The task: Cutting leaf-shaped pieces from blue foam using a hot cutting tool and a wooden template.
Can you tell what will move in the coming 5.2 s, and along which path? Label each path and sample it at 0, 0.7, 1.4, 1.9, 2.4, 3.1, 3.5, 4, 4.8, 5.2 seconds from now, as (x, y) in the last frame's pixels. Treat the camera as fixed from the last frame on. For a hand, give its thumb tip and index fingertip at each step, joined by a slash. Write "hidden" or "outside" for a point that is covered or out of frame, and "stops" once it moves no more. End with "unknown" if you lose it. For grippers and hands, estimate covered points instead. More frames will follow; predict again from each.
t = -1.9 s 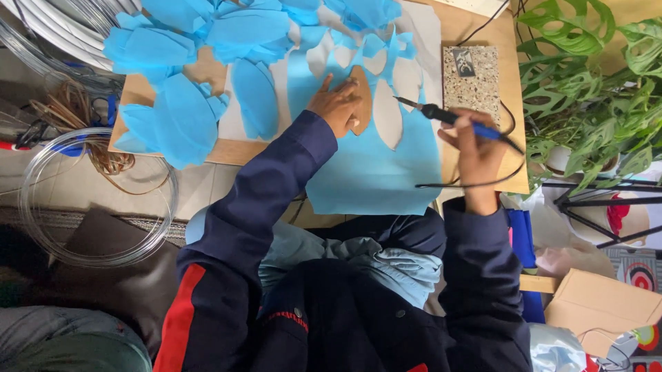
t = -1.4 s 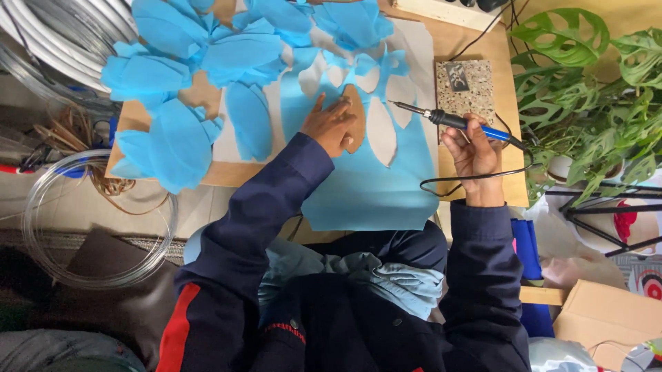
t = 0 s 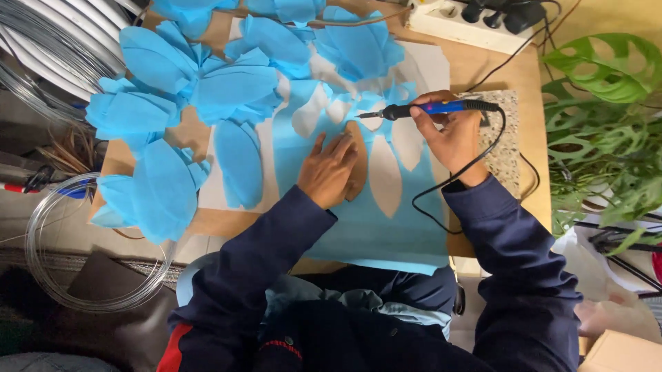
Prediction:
blue and black soldering iron: (424, 109) (414, 111) (415, 114) (409, 117) (383, 124) (361, 129) (353, 136) (347, 146) (349, 141) (353, 140)
leaf-shaped wooden template: (356, 160) (357, 164) (358, 166) (361, 160) (367, 157) (368, 158) (372, 159) stops
left hand: (360, 174)/(352, 152) (360, 190)/(355, 155) (363, 189)/(356, 157) (362, 184)/(354, 154) (366, 177)/(362, 148) (376, 175)/(365, 148) (378, 174)/(367, 149) (379, 173)/(365, 150) (380, 174)/(370, 147) (379, 170)/(370, 145)
right hand: (413, 110)/(417, 106) (404, 110)/(408, 108) (406, 109)/(410, 110) (396, 112)/(400, 112) (372, 117)/(376, 118) (351, 124)/(357, 125) (342, 129)/(349, 132) (338, 141)/(343, 143) (342, 135)/(345, 139) (345, 136)/(348, 138)

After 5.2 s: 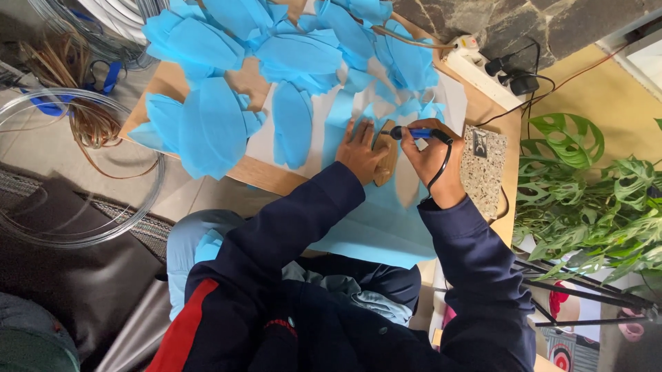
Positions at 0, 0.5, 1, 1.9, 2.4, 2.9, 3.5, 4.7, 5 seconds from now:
blue and black soldering iron: (413, 133) (418, 136) (480, 179) (413, 191) (402, 187) (405, 193) (416, 204) (438, 212) (440, 213)
leaf-shaped wooden template: (385, 155) (386, 152) (384, 150) (388, 148) (386, 148) (384, 147) (381, 143) (380, 138) (380, 138)
left hand: (386, 170)/(385, 146) (389, 168)/(386, 144) (386, 158)/(382, 144) (359, 147)/(385, 139) (366, 143)/(384, 141) (359, 141)/(382, 140) (351, 137)/(380, 136) (373, 152)/(378, 131) (371, 152)/(378, 129)
right hand: (406, 128)/(410, 130) (410, 133)/(414, 138) (474, 171)/(478, 174) (403, 184)/(415, 181) (393, 180)/(404, 177) (396, 189)/(407, 186) (407, 199)/(419, 197) (428, 208)/(437, 206) (431, 211)/(439, 208)

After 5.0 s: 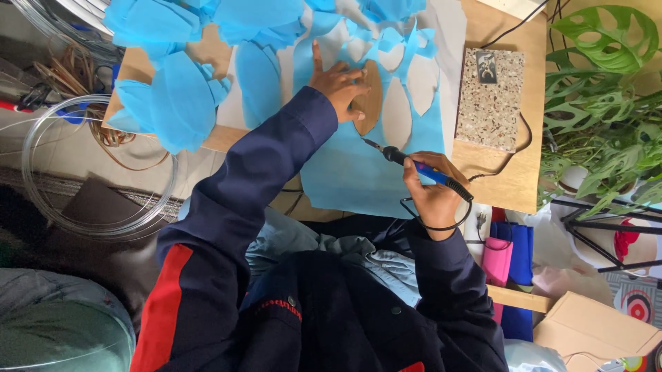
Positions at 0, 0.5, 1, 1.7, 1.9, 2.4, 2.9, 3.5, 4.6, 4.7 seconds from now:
blue and black soldering iron: (416, 165) (408, 161) (380, 144) (378, 146) (387, 148) (408, 159) (422, 168) (436, 147) (373, 96) (371, 95)
left hand: (361, 114)/(365, 88) (343, 130)/(364, 99) (356, 103)/(371, 90) (349, 108)/(372, 91) (340, 116)/(370, 90) (339, 113)/(369, 90) (352, 124)/(363, 99) (363, 110)/(367, 75) (361, 108)/(359, 54) (361, 108)/(359, 54)
right hand: (406, 164)/(413, 159) (399, 152)/(402, 154) (368, 140)/(379, 134) (368, 142)/(377, 137) (375, 145)/(383, 140) (396, 157)/(404, 152) (410, 159)/(413, 163) (427, 139)/(431, 142) (365, 93)/(371, 91) (362, 92)/(370, 90)

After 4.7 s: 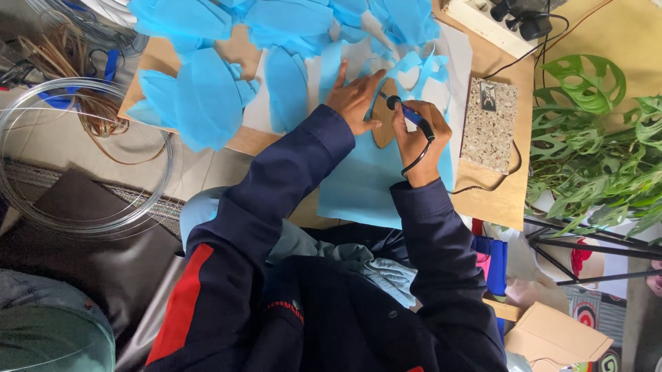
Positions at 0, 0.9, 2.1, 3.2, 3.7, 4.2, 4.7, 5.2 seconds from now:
blue and black soldering iron: (407, 112) (410, 118) (411, 123) (426, 128) (525, 146) (505, 133) (517, 134) (517, 134)
leaf-shaped wooden template: (384, 114) (384, 114) (384, 114) (384, 114) (384, 114) (384, 114) (395, 103) (390, 98)
large blue foam sheet with cutouts: (376, 165) (376, 165) (376, 165) (376, 165) (376, 165) (376, 165) (376, 165) (381, 149)
left hand: (374, 120)/(381, 69) (374, 120)/(378, 70) (371, 120)/(381, 70) (371, 119)/(383, 68) (371, 124)/(385, 80) (377, 130)/(389, 88) (386, 119)/(386, 102) (390, 111)/(385, 91)
right hand: (398, 108)/(407, 106) (400, 115)/(407, 114) (400, 120)/(409, 119) (415, 124)/(423, 122) (525, 139)/(522, 135) (514, 132)/(502, 125) (471, 108)/(462, 98) (416, 77)/(413, 85)

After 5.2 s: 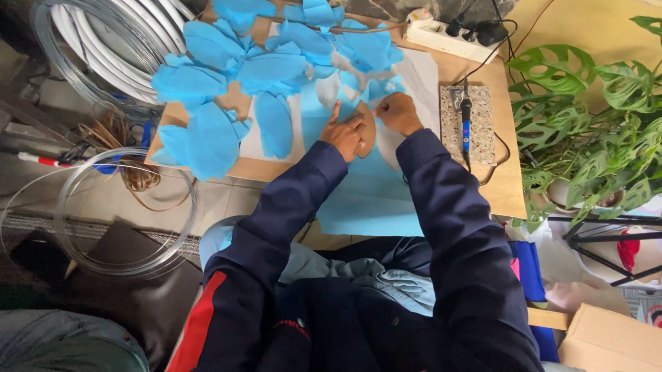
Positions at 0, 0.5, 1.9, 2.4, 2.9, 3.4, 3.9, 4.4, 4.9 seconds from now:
leaf-shaped wooden template: (365, 130) (369, 129) (358, 130) (403, 57) (414, 160) (339, 253) (332, 262) (340, 256) (359, 239)
large blue foam sheet with cutouts: (370, 176) (369, 174) (363, 176) (364, 175) (366, 190) (352, 177) stops
blue foam leaf piece: hidden hidden hidden hidden (412, 156) (332, 232) (322, 239) (331, 234) (348, 231)
left hand: (367, 140)/(361, 126) (363, 135)/(361, 126) (357, 138)/(347, 100) (351, 132)/(346, 102) (337, 158)/(339, 161) (316, 236)/(323, 224) (318, 233)/(318, 229) (303, 219)/(304, 226) (337, 244)/(338, 244)
right hand: (382, 109)/(382, 116) (359, 102)/(359, 108) (370, 107)/(375, 109) (395, 60)/(404, 54) (394, 176)/(395, 173) (335, 263)/(330, 254) (331, 271)/(323, 263) (338, 264)/(332, 252) (364, 239)/(352, 227)

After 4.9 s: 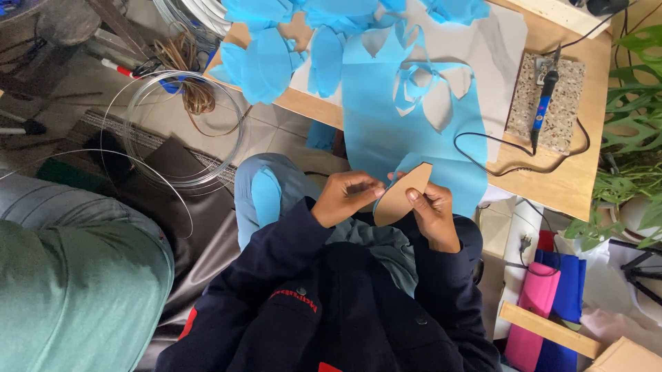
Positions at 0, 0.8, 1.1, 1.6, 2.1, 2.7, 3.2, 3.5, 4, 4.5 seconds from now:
leaf-shaped wooden template: (402, 194) (408, 196) (409, 195) (397, 198) (409, 211) (425, 227) (420, 222) (407, 220) (316, 227) (286, 226)
blue foam leaf piece: (393, 182) (393, 191) (400, 185) (397, 179) (372, 179) (361, 169) (333, 212) (259, 202) (302, 233) (267, 192)
left hand: (379, 190)/(381, 191) (371, 177)/(377, 184) (383, 191)/(387, 192) (380, 185)/(375, 208) (356, 164)/(365, 165) (344, 158)/(350, 155) (324, 206)/(325, 194) (259, 208)/(250, 186) (304, 235)/(303, 202) (266, 182)/(249, 169)
right hand: (408, 193)/(399, 179) (418, 194)/(408, 183) (421, 192)/(412, 179) (414, 197)/(403, 192) (418, 212)/(406, 206) (442, 224)/(426, 219) (434, 218)/(419, 216) (420, 213)/(405, 213) (317, 231)/(323, 230) (278, 223)/(302, 229)

